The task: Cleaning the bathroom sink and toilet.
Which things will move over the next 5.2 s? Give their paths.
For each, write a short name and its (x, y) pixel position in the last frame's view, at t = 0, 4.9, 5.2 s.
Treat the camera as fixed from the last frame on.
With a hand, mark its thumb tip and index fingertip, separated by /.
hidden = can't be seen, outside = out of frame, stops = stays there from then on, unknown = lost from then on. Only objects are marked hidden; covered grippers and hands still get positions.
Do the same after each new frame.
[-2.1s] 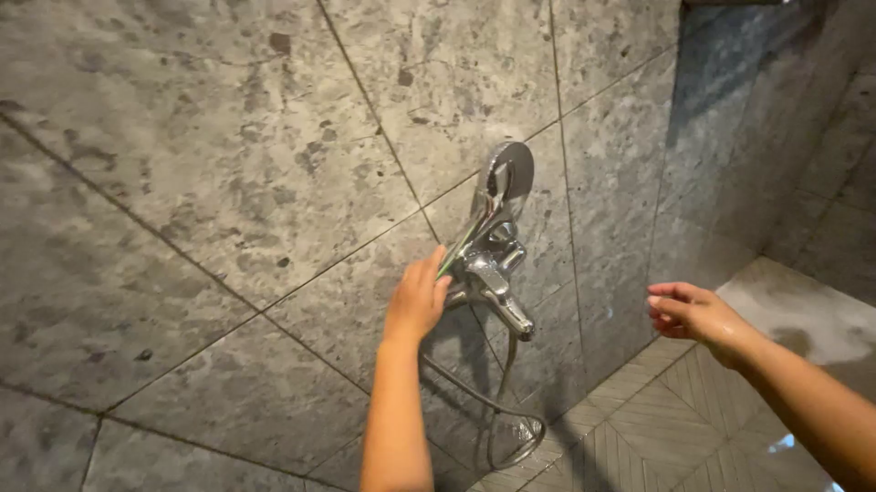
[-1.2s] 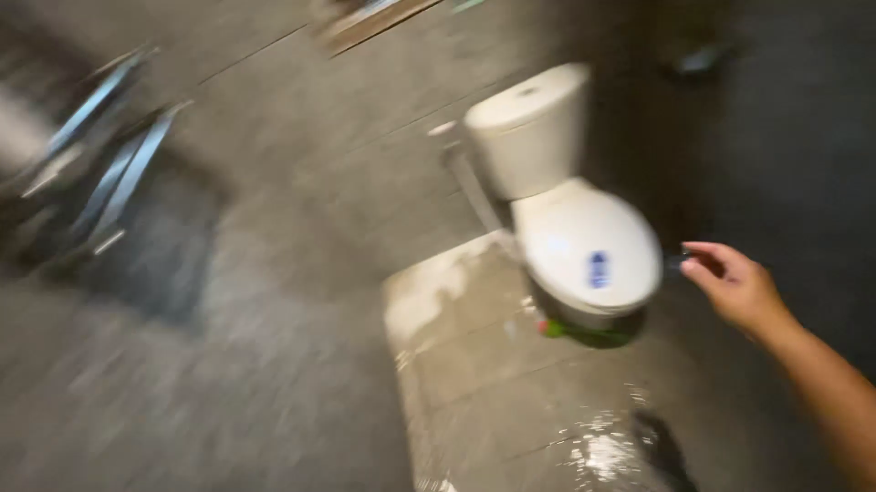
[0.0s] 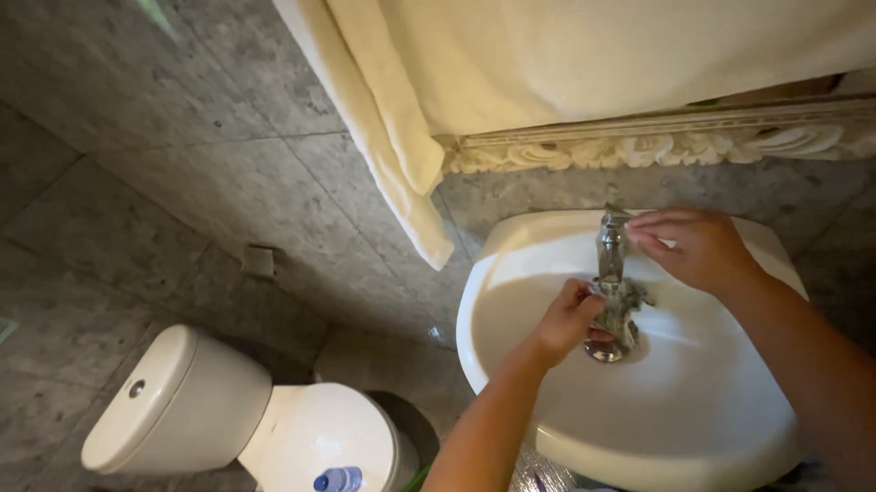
left hand: (605, 302)/(603, 296) (401, 456)/(407, 446) (393, 460)/(402, 449)
right hand: (638, 240)/(634, 229) (466, 283)/(472, 281) (452, 366)/(463, 362)

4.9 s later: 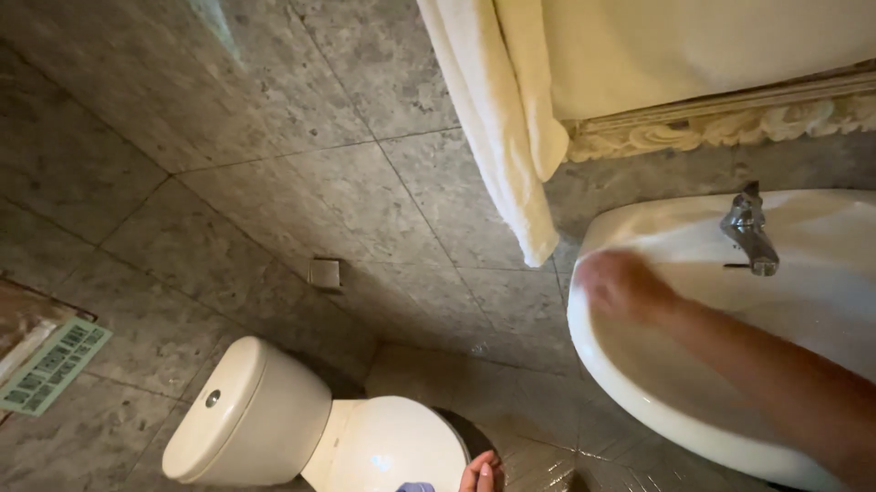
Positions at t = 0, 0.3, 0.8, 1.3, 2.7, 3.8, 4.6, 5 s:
grey-green striped cleaning cloth: hidden hidden (652, 387) hidden outside (771, 248) (818, 230) (704, 252)
left hand: (484, 465)/(489, 454) (480, 468)/(487, 456) (480, 401)/(493, 390) (611, 358)/(610, 351) (672, 392)/(661, 399) (676, 384)/(666, 393) stops
right hand: (572, 273)/(578, 272) (564, 360)/(575, 355) (627, 393)/(643, 371) (817, 458)/(826, 448) outside (807, 253)/(781, 240) (843, 253)/(822, 229) (725, 284)/(700, 260)

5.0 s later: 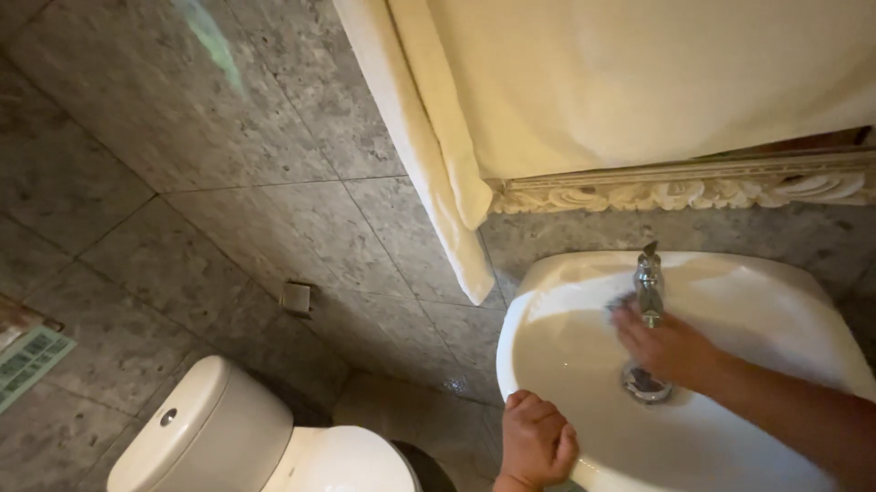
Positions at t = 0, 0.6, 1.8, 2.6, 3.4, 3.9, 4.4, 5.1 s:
grey-green striped cleaning cloth: (621, 306) (576, 261) (562, 340) (763, 291) (538, 387) (547, 374) (561, 371) (709, 325)
left hand: (571, 431)/(561, 437) (564, 445)/(552, 445) (569, 454)/(560, 448) (563, 451)/(557, 442) stops
right hand: (639, 338)/(617, 313) (572, 290)/(569, 284) (601, 366)/(575, 354) (744, 285)/(755, 287) (569, 443)/(562, 421) (562, 399)/(554, 383) (568, 381)/(565, 376) (704, 364)/(685, 349)

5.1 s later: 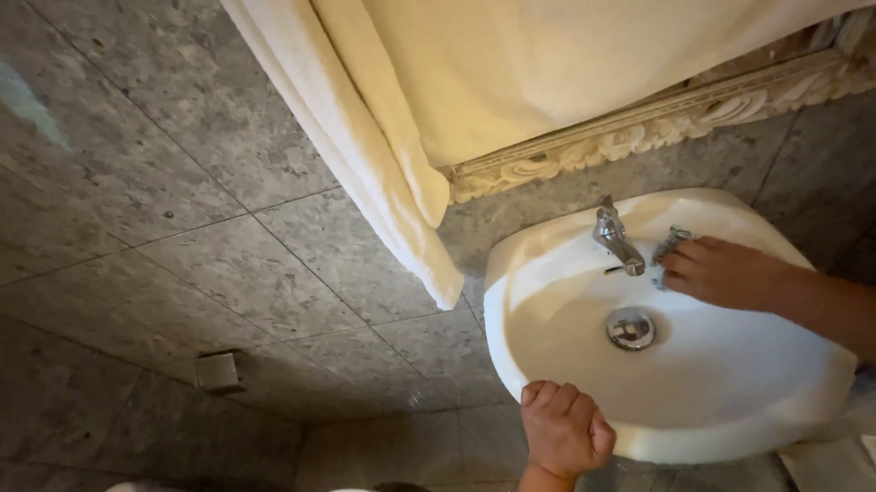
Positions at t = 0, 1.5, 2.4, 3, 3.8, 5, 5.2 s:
grey-green striped cleaning cloth: (668, 254) (524, 244) (499, 341) (533, 264) (598, 390) (698, 322) (713, 334)
left hand: (596, 419)/(587, 417) (599, 422)/(589, 420) (596, 425)/(587, 422) (607, 426)/(594, 426) (483, 417)/(486, 413) (621, 205)/(618, 202) (625, 199)/(619, 189)
right hand: (675, 290)/(654, 283) (522, 277)/(526, 267) (484, 300)/(490, 295) (525, 280)/(531, 274) (592, 399)/(581, 371) (712, 321)/(706, 314) (704, 315)/(705, 303)

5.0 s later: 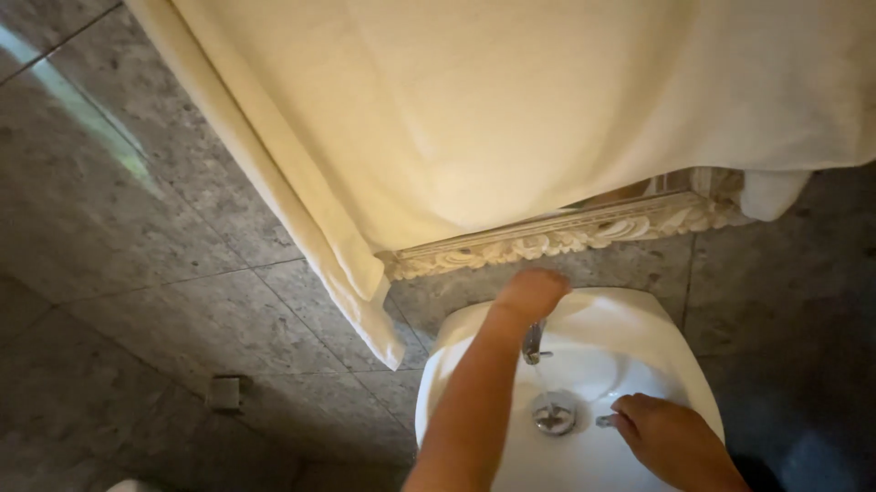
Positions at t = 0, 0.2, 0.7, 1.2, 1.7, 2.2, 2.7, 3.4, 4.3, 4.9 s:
grey-green striped cleaning cloth: (608, 420) (626, 434) (540, 367) (536, 365) (573, 312) (617, 338) (554, 378) (452, 373) (582, 392) (535, 378)
left hand: (558, 296)/(558, 292) (558, 291)/(557, 281) (492, 460)/(493, 460) (491, 463)/(488, 471) (493, 464)/(488, 474) (487, 466)/(481, 476) stops
right hand: (617, 420)/(619, 413) (616, 414)/(625, 402) (548, 358)/(545, 360) (545, 349)/(544, 345) (565, 343)/(564, 323) (612, 345)/(617, 316) (556, 367)/(547, 360) (472, 360)/(466, 341) (579, 372)/(574, 365) (528, 359)/(545, 352)

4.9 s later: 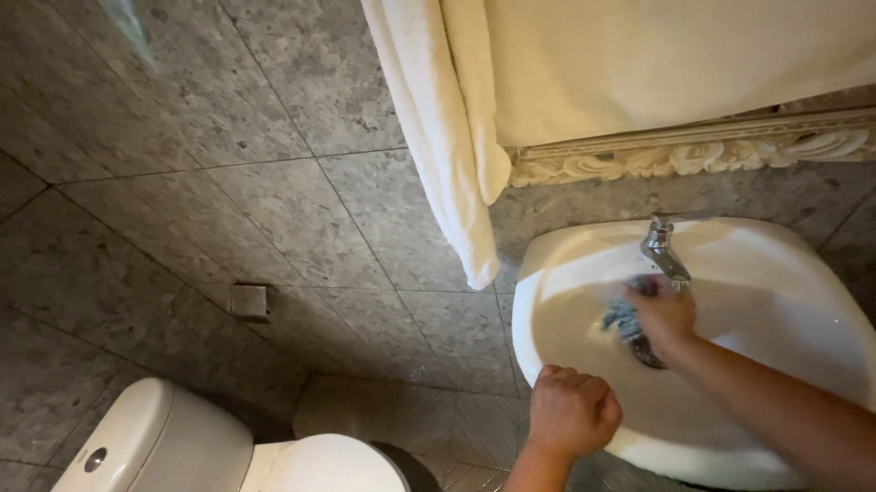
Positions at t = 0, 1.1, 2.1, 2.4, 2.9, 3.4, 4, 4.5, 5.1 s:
grey-green striped cleaning cloth: (627, 312) (522, 351) (670, 448) (684, 340) (641, 319) (725, 294) (754, 292) (667, 422) (657, 311)
left hand: (610, 397)/(598, 407) (504, 387)/(517, 399) (577, 403)/(580, 399) (613, 405)/(600, 410) (610, 401)/(600, 406) (606, 405)/(601, 408) (606, 398)/(601, 402) (603, 398)/(601, 403) (600, 399)/(596, 409)
right hand: (622, 292)/(640, 286) (534, 352)/(525, 320) (684, 470)/(694, 460) (703, 326)/(691, 330) (634, 323)/(645, 332) (764, 305)/(733, 274) (768, 270)/(784, 238) (687, 438)/(687, 432) (653, 300)/(652, 299)

